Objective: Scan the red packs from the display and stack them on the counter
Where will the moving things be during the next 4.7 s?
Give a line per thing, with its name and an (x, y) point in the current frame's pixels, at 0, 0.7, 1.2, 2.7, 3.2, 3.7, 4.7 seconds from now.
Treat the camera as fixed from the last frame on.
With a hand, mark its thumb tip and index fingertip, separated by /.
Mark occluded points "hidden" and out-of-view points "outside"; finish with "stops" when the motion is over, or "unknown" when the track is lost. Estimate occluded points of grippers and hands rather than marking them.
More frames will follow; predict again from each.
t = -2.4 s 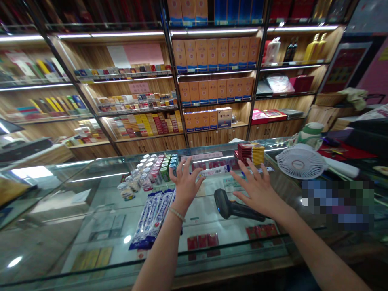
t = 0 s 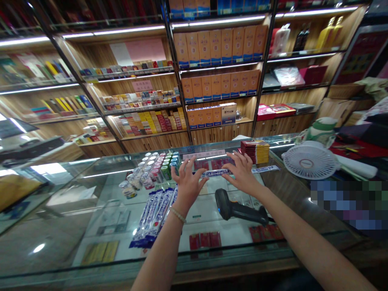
long blue and white packet: (216, 172) (215, 170) (222, 166) (263, 164) (264, 165) (265, 165) (264, 171)
left hand: (207, 177)/(204, 172) (205, 176)/(203, 171) (212, 174)/(209, 167) (253, 169)/(254, 163) (255, 171)/(255, 165) (256, 171)/(255, 167) (258, 173)/(258, 156)
right hand: (223, 174)/(223, 169) (224, 173)/(226, 166) (231, 168)/(233, 160) (274, 164)/(272, 162) (275, 166)/(272, 163) (275, 169)/(272, 164) (267, 171)/(265, 156)

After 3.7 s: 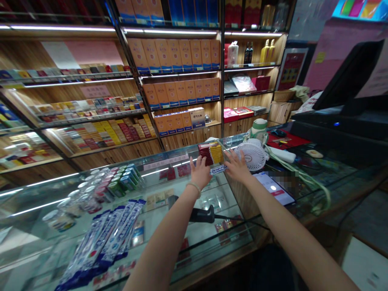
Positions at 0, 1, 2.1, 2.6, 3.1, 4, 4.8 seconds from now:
left hand: (211, 175)/(211, 171) (212, 176)/(211, 161) (169, 181)/(165, 166) (132, 200)/(128, 185) (109, 222)/(104, 207) (121, 257)/(116, 245) (119, 252)/(117, 249)
right hand: (228, 170)/(225, 166) (220, 173)/(218, 160) (182, 181)/(178, 167) (152, 199)/(148, 185) (134, 214)/(128, 200) (145, 218)/(136, 215) (144, 216)/(140, 211)

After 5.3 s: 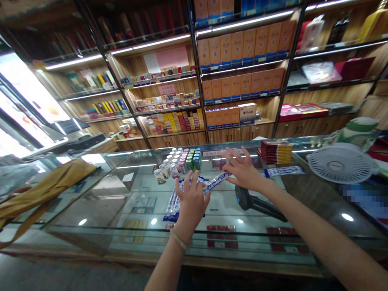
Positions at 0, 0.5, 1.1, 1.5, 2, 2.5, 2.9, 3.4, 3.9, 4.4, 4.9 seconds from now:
long blue and white packet: (215, 182) (236, 160) (240, 159) (239, 164) (239, 166) (239, 164) (237, 165) (237, 161) (237, 160) stops
left hand: (208, 191)/(205, 187) (224, 166)/(222, 161) (228, 163)/(228, 159) (228, 165)/(226, 166) (230, 167)/(228, 169) (234, 171)/(232, 162) (231, 169)/(230, 164) (227, 168)/(227, 162) (227, 168)/(226, 162) (225, 167)/(224, 161) (225, 165)/(223, 160)
right hand: (226, 176)/(226, 172) (246, 160)/(248, 156) (249, 161)/(251, 158) (249, 162)/(251, 163) (246, 168)/(245, 163) (244, 167)/(245, 161) (243, 168)/(242, 161) (248, 187)/(246, 170) (246, 205)/(248, 194) (258, 202)/(255, 190) (261, 204)/(257, 195)

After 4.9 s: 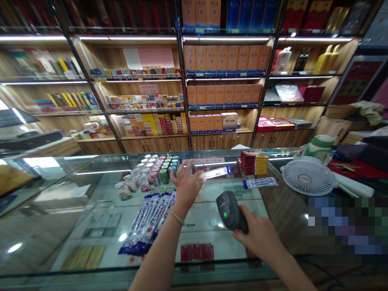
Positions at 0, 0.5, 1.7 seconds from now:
right hand: (240, 226)/(237, 215) (238, 218)/(234, 206) (227, 180)/(224, 171)

